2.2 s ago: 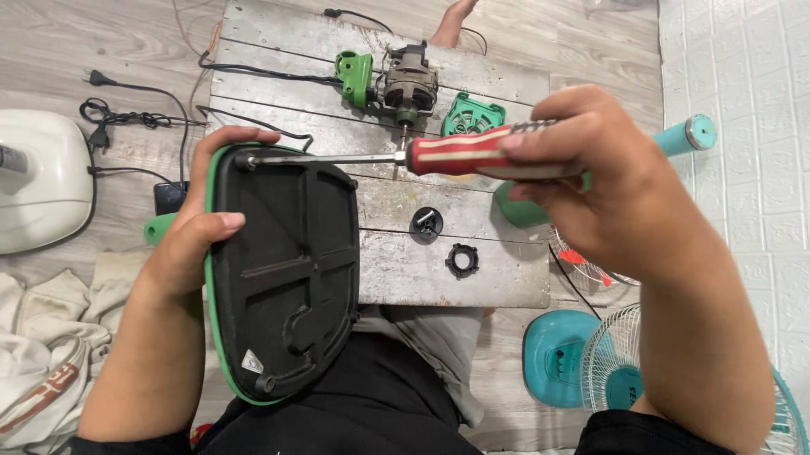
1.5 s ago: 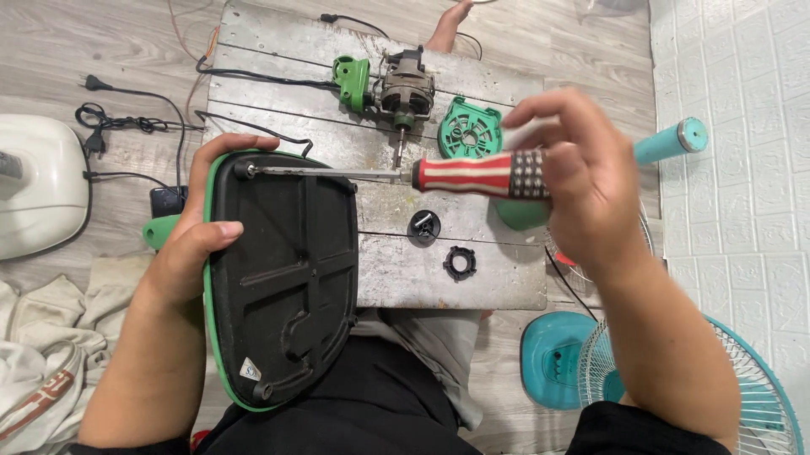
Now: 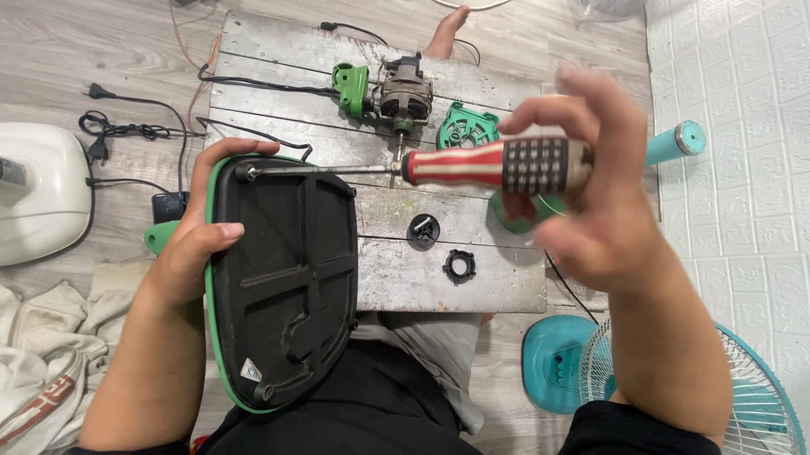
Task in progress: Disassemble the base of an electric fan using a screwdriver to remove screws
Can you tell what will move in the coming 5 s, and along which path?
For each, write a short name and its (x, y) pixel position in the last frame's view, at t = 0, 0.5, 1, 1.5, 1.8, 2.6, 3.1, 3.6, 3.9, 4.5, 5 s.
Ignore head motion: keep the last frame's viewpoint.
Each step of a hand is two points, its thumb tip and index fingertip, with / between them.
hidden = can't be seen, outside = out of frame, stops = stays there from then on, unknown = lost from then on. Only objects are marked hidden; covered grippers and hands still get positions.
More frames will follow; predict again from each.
stars-and-stripes screwdriver: (432, 168) (429, 174) (437, 162) (434, 169) (430, 170) (423, 167) (427, 162) (427, 145) (423, 159) (428, 171) (434, 164)
right hand: (537, 215)/(564, 91) (501, 203)/(510, 215) (517, 186)/(509, 183) (516, 181)/(516, 105) (510, 191)/(506, 188) (503, 197)/(548, 162) (482, 185)/(510, 192) (509, 147)/(519, 111) (508, 197)/(535, 189) (504, 206)/(531, 202) (518, 171)/(552, 103)

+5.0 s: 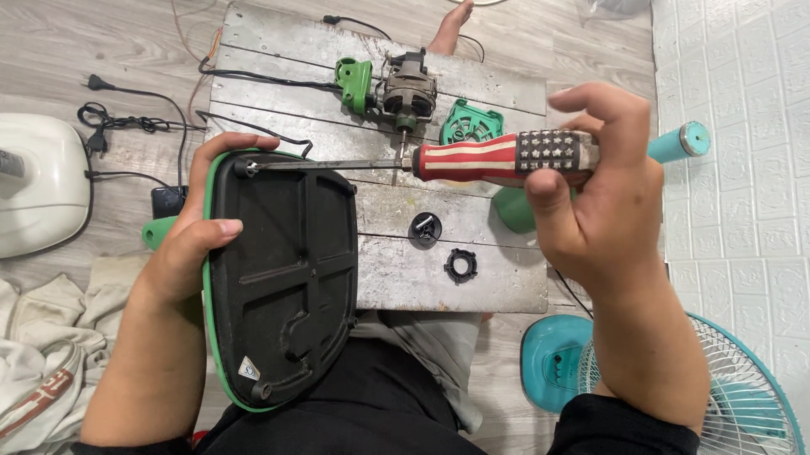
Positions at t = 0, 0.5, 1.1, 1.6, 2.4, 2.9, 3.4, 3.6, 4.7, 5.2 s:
stars-and-stripes screwdriver: (440, 162) (434, 171) (431, 155) (436, 160) (440, 201) (436, 192) (461, 181) (493, 184) (443, 167) (446, 168)
screw with black rubber foot: (251, 168) (253, 168) (252, 170) (253, 168) (256, 167) (262, 156) hidden hidden (263, 153) (262, 153)
left hand: (229, 238)/(252, 137) (230, 240)/(252, 135) (229, 239)/(252, 138) (228, 237)/(251, 135) (248, 191)/(258, 168) (255, 165)/(267, 140) (256, 158)/(261, 143) (254, 155)/(262, 144) (255, 163)/(253, 137) (253, 162)/(253, 137)
right hand: (527, 170)/(563, 101) (512, 226)/(565, 145) (537, 185)/(568, 117) (502, 191)/(534, 138) (483, 239)/(530, 232) (481, 222)/(524, 218) (499, 215)/(544, 212) (529, 222)/(572, 221) (501, 181)/(538, 161) (503, 178)/(540, 158)

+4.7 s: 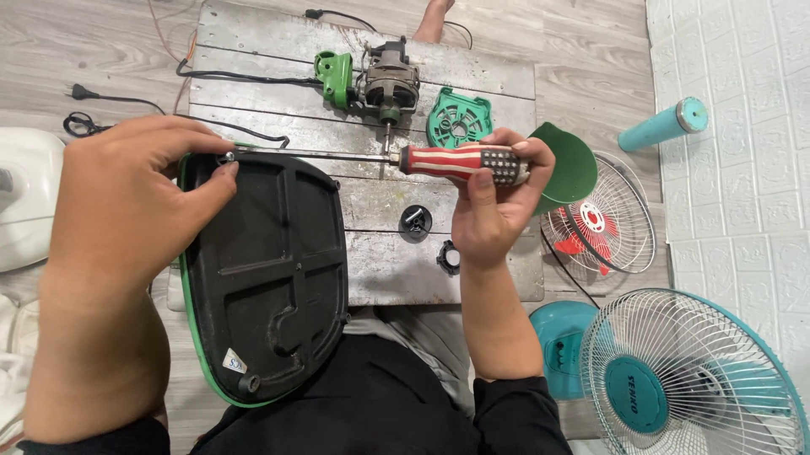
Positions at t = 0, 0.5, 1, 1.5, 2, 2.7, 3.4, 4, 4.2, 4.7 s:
stars-and-stripes screwdriver: (421, 161) (423, 162) (421, 164) (418, 187) (419, 188) (415, 156) (467, 189) (532, 245) (510, 247) (492, 239)
screw with black rubber foot: (228, 157) (227, 157) (226, 158) (225, 160) (228, 162) (226, 165) (251, 166) (255, 173) (260, 179) (265, 179)
left hand: (224, 167)/(219, 141) (220, 167)/(219, 141) (219, 165)/(219, 139) (222, 167)/(221, 142) (222, 168)/(223, 146) (218, 170)/(221, 147) (236, 171)/(241, 155) (235, 175)/(237, 157) (239, 178)/(240, 169) (243, 184)/(248, 170)
right hand: (481, 172)/(519, 149) (484, 168)/(521, 146) (483, 175)/(525, 151) (479, 213)/(522, 196) (478, 215)/(542, 171) (511, 171)/(541, 114) (539, 232)/(577, 238) (561, 284)/(579, 294) (538, 279)/(554, 285) (508, 269)/(519, 263)

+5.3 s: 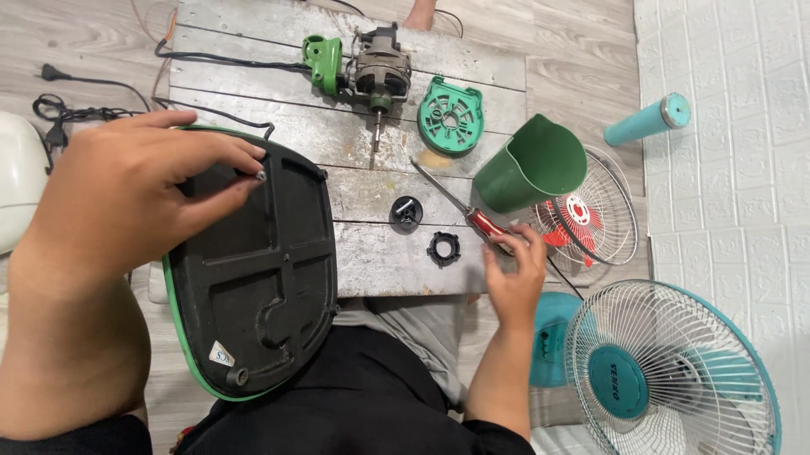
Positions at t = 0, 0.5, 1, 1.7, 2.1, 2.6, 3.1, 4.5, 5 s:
green fan base with black underside: (251, 260) (251, 260) (251, 260) (251, 260) (251, 260) (251, 260) (242, 252) (253, 247) (248, 222)
stars-and-stripes screwdriver: (477, 220) (473, 229) (473, 229) (473, 229) (473, 229) (473, 229) (473, 229) (497, 247) (500, 267)
screw with black rubber foot: (259, 176) (257, 207) (251, 199) hidden hidden (404, 165) (419, 166) (405, 183) (405, 183)
left hand: (237, 175)/(240, 162) (256, 207)/(254, 196) (255, 199)/(267, 174) (255, 206)/(269, 187) (257, 214)/(283, 177) (242, 193)/(259, 170) (154, 173)/(210, 183) (266, 365)/(196, 272) (260, 321)/(230, 267)
right hand: (480, 250)/(490, 242) (302, 220)/(302, 192) (283, 207)/(283, 194) (276, 208)/(283, 173) (283, 210)/(279, 181) (422, 184)/(426, 169) (415, 179)/(416, 168) (517, 264)/(540, 250) (522, 284)/(549, 269)

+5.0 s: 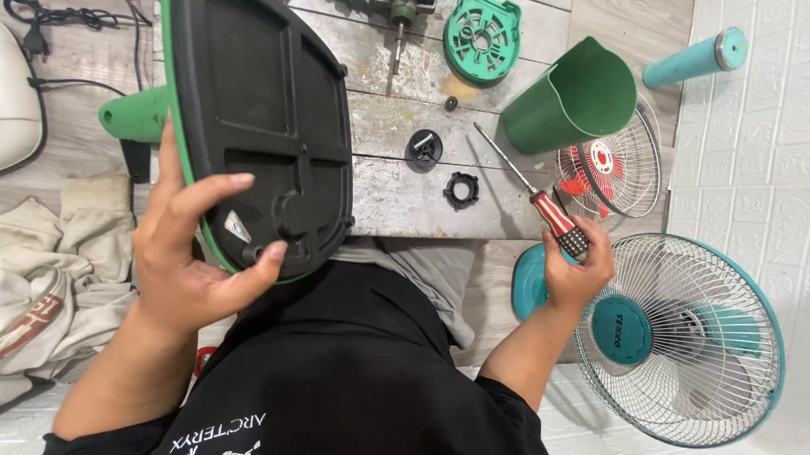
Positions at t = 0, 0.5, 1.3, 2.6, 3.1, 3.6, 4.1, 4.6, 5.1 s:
green fan base with black underside: (263, 136) (266, 142) (278, 150) (266, 157) (263, 156) (264, 155) (273, 149) (275, 147) (282, 148)
stars-and-stripes screwdriver: (544, 206) (534, 281) (472, 267) (457, 234) (460, 266) (460, 309) (468, 289) (468, 293) (466, 259)
screw with black rubber foot: (256, 254) (256, 254) (256, 254) (277, 267) (276, 265) (277, 260) (274, 266) stops
left hand: (277, 247)/(245, 182) (291, 254)/(240, 211) (304, 263)/(253, 247) (284, 271)/(244, 257) (283, 270)/(244, 253) (284, 269)/(240, 257) (296, 263)/(248, 246) (286, 259)/(249, 253) (301, 253)/(255, 249)
right hand: (545, 234)/(577, 219) (569, 303)/(603, 301) (540, 297)/(560, 276) (533, 245)/(561, 218) (525, 292)/(568, 265) (538, 377)/(600, 337) (585, 314)/(534, 273) (533, 334)/(565, 282) (548, 294)/(562, 232)

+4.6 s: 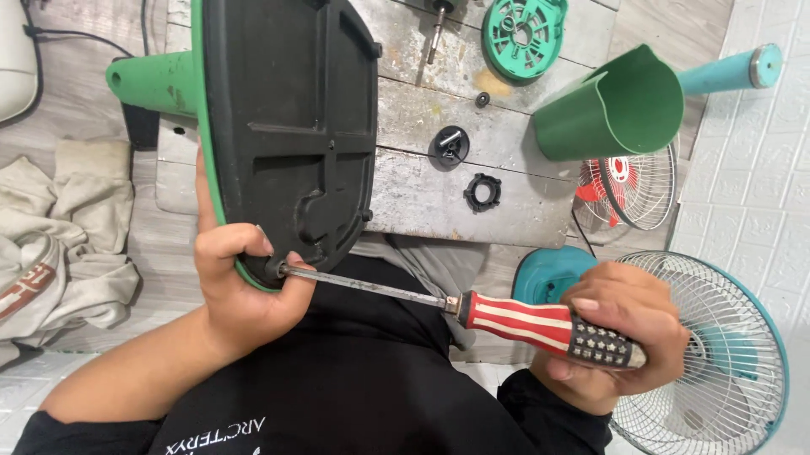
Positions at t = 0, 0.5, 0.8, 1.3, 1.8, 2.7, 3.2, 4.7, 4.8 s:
stars-and-stripes screwdriver: (487, 315) (494, 282) (494, 289) (497, 279) (498, 292) (497, 294) (495, 290) (496, 267) (495, 281)
screw with black rubber foot: (281, 269) (287, 269) (288, 270) (288, 259) stops
left hand: (290, 253)/(253, 246) (308, 249)/(261, 244) (306, 250)/(262, 243) (312, 244)/(265, 225) (312, 241)/(264, 220) (312, 242)/(267, 219) (309, 247)/(266, 224) stops
right hand: (549, 364)/(588, 312) (571, 324)/(587, 258) (550, 325)/(582, 303) (604, 326)/(618, 249) (553, 338)/(581, 354) (561, 346)/(625, 311) (578, 328)/(589, 336) (593, 304)/(599, 250) (585, 335)/(594, 304)

